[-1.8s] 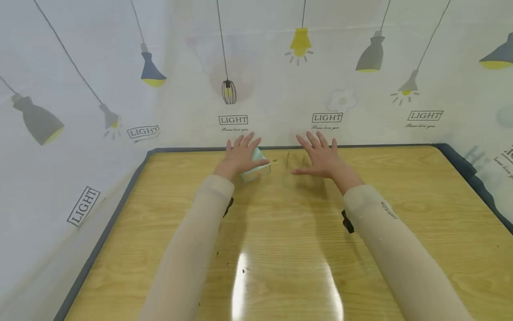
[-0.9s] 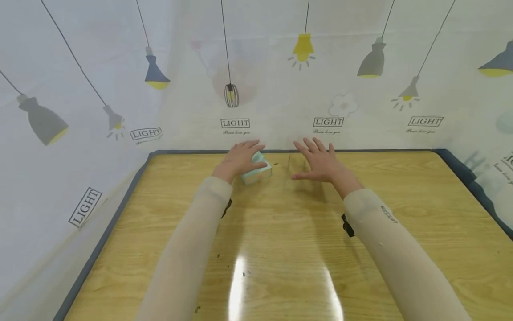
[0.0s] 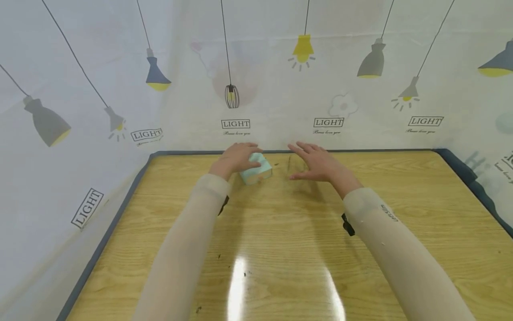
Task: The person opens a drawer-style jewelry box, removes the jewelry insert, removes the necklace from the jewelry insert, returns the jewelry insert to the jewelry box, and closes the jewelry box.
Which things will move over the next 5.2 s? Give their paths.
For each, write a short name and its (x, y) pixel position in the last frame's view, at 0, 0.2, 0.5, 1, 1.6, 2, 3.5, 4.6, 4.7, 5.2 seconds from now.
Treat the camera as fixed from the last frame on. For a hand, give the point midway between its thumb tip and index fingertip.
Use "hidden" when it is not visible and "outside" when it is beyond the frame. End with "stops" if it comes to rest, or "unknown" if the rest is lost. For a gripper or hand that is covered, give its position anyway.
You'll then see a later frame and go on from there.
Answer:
light blue jewelry box sleeve: (256, 169) (256, 169) (256, 169) (257, 168) (258, 167) (260, 170) (262, 182) stops
left hand: (262, 159) (260, 161) (254, 162) (251, 168) (252, 169) (256, 171) (270, 178) stops
right hand: (289, 161) (288, 163) (287, 165) (286, 167) (286, 171) (284, 173) (280, 178) (278, 186) stops

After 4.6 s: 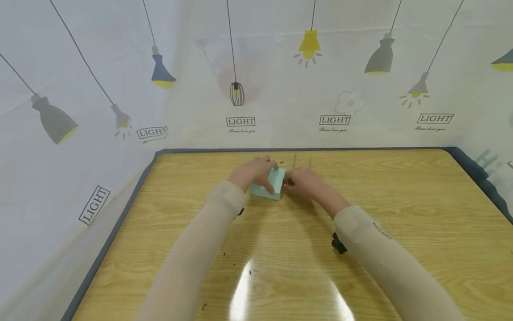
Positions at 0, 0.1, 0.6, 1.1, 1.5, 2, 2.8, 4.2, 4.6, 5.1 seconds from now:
right hand: (283, 185) (283, 185) (283, 184) (283, 186) (284, 186) (285, 186) (287, 186) (290, 186) stops

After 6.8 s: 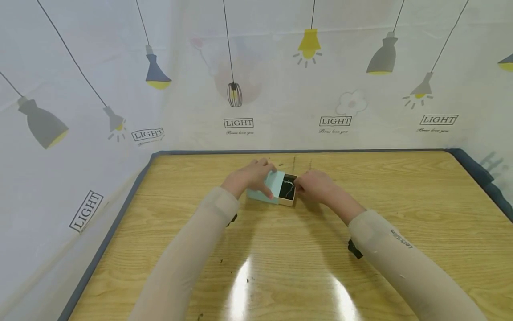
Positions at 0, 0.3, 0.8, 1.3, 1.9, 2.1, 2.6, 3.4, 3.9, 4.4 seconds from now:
right hand: (299, 190) (300, 190) (299, 190) (300, 191) (299, 191) (300, 191) (301, 191) (302, 192) (305, 193) (311, 194)

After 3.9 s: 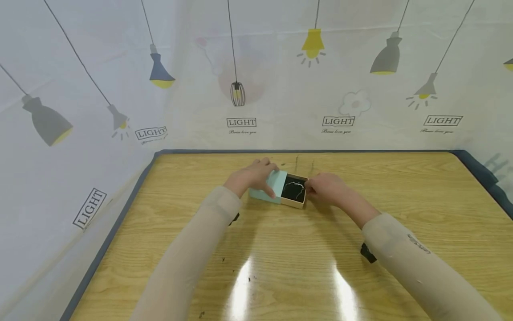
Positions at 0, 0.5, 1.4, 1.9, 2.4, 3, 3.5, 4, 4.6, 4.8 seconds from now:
right hand: (308, 193) (313, 194) (313, 184) (301, 183) (295, 186) (293, 187) stops

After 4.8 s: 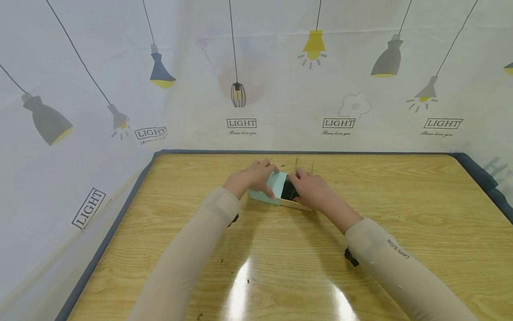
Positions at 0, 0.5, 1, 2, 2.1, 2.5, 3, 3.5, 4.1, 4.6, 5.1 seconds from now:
black foam jewelry insert: (290, 189) (294, 188) (299, 186) (302, 166) (303, 167) (305, 163) (296, 165) stops
thin silver necklace: hidden (301, 199) (305, 196) (298, 185) (297, 181) (300, 177) (282, 179) (287, 179) stops
left hand: (277, 183) (277, 183) (277, 184) (285, 172) (288, 170) (291, 162) (291, 156) (288, 150) (281, 155) (277, 156) (281, 161)
right hand: (290, 189) (289, 184) (296, 182) (304, 166) (304, 163) (304, 158) (300, 166) stops

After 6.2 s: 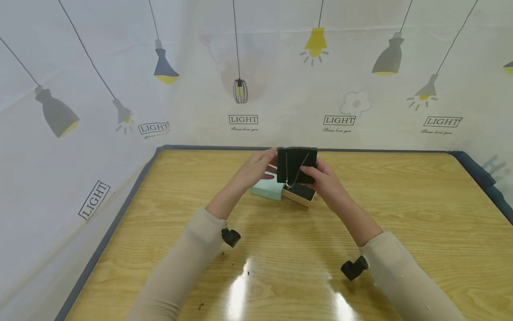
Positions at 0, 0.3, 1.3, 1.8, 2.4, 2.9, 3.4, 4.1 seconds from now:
left hand: (279, 154) (279, 154) (275, 152) (274, 152) (274, 152) (274, 153) (277, 155) (279, 166)

